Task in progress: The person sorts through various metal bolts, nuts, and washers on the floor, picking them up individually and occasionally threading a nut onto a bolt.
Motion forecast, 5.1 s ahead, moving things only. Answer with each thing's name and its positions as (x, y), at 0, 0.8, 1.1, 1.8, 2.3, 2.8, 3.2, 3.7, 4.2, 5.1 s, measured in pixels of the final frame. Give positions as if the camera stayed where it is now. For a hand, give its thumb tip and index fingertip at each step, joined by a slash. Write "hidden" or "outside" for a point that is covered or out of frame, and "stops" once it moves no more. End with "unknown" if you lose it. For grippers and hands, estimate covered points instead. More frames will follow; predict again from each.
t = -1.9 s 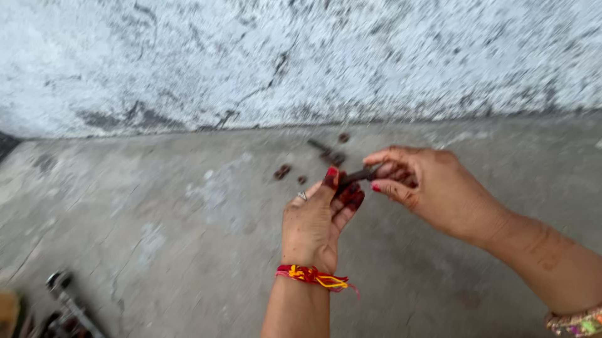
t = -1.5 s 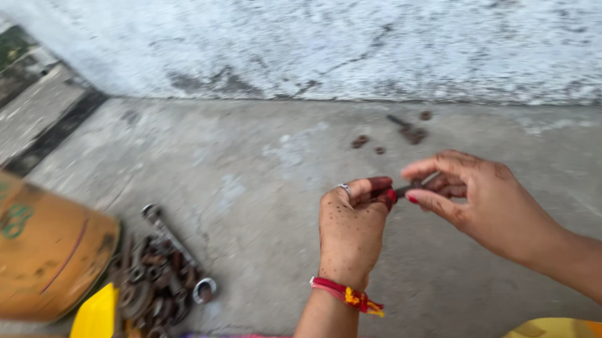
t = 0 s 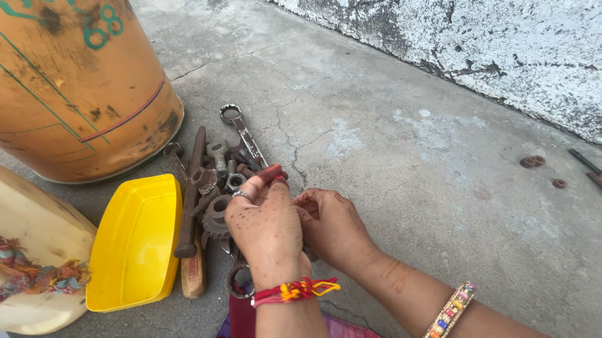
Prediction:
rusty brown bolt: (595, 179) (595, 179) (595, 179) (595, 179) (595, 179) outside outside outside (404, 221) hidden
left hand: (281, 180)/(280, 169) (372, 183)/(365, 174) (440, 204)/(435, 191) outside outside outside/(598, 176) outside outside (356, 168)/(345, 157) (277, 174)/(271, 163)
right hand: (296, 212)/(296, 211) (361, 203)/(355, 188) (490, 214)/(485, 198) outside outside outside outside outside (415, 229)/(413, 222) (318, 237)/(314, 230)

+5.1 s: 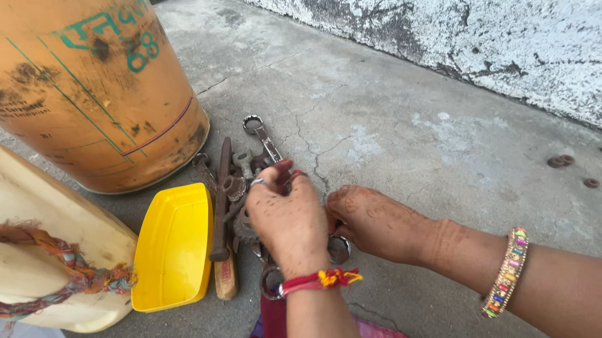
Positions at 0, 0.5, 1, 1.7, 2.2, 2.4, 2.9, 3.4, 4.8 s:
large dark hex nut: outside outside outside outside (593, 198) (506, 193) hidden hidden hidden
left hand: (297, 176)/(290, 167) (353, 176)/(343, 168) (433, 175)/(425, 172) outside outside (462, 197)/(459, 183) (293, 189)/(288, 180) (315, 186)/(314, 174) (488, 199)/(488, 163)
right hand: (338, 236)/(333, 229) (356, 212)/(350, 193) (454, 198)/(449, 188) outside (579, 207)/(570, 192) (496, 205)/(489, 184) (309, 226)/(305, 212) (318, 218)/(317, 211) (559, 173)/(559, 163)

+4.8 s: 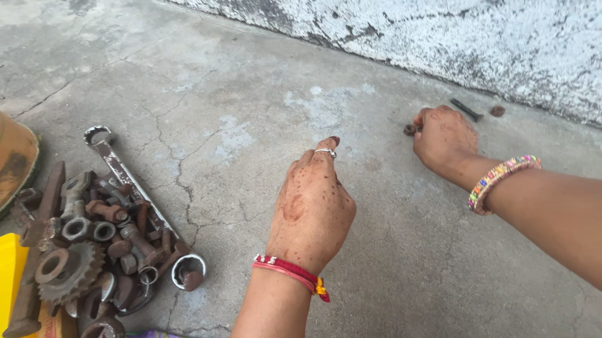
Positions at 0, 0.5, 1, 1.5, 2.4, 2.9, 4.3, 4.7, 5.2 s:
rusty nut: (419, 127) (247, 136) hidden hidden hidden hidden hidden hidden hidden
rusty nut: (410, 130) (410, 130) (410, 130) (410, 130) (410, 130) (410, 130) hidden hidden (126, 199)
left hand: (327, 183)/(328, 142) (106, 190)/(113, 169) (89, 192)/(96, 173) (169, 176)/(160, 157) (366, 192)/(385, 171) (237, 161)/(243, 142) (318, 173)/(327, 141) (300, 172)/(308, 142) (57, 197)/(64, 181)
right hand: (418, 135)/(419, 124) (256, 146)/(250, 134) (148, 248)/(138, 232) (198, 196)/(191, 187) (439, 165)/(436, 144) (323, 185)/(322, 182) (386, 140)/(386, 105) (381, 147)/(377, 138) (148, 205)/(138, 186)

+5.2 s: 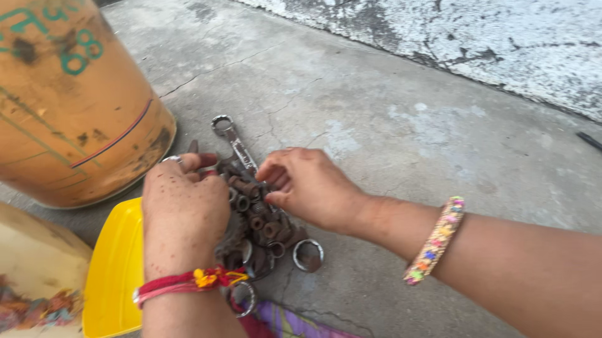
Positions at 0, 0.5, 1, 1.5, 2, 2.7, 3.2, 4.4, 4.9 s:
black bolt: (590, 141) (590, 141) (590, 141) (590, 141) (588, 124) (331, 171) hidden (359, 203) hidden
left hand: (213, 180)/(214, 167) (229, 173)/(229, 158) (317, 163)/(316, 144) (455, 176)/(456, 153) (451, 175)/(445, 166) (288, 171)/(282, 163) (312, 167)/(308, 156) (551, 177)/(557, 155) (402, 194)/(402, 171)
right hand: (272, 198)/(265, 180) (263, 206)/(251, 198) (315, 191)/(314, 182) (473, 181)/(468, 169) (575, 159)/(575, 139) (338, 191)/(333, 183) (297, 213)/(292, 201) (589, 160)/(585, 144) (449, 170)/(435, 157)

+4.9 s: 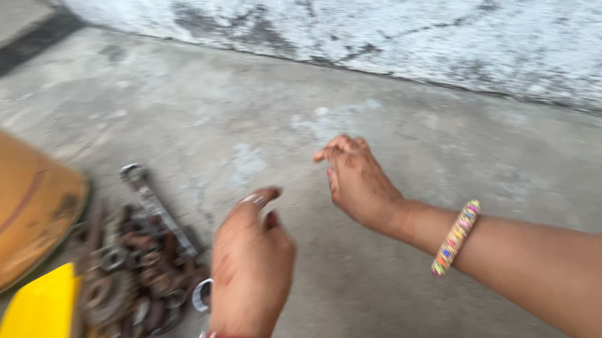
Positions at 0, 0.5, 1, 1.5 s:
round rusty nut: hidden (108, 238) (61, 256) (87, 253)
left hand: (267, 214)/(270, 190) (92, 264)/(85, 239) (69, 268)/(61, 249) (78, 265)/(74, 244)
right hand: (333, 171)/(320, 161) (140, 241)/(126, 246) (97, 264)/(95, 251) (114, 263)/(111, 254)

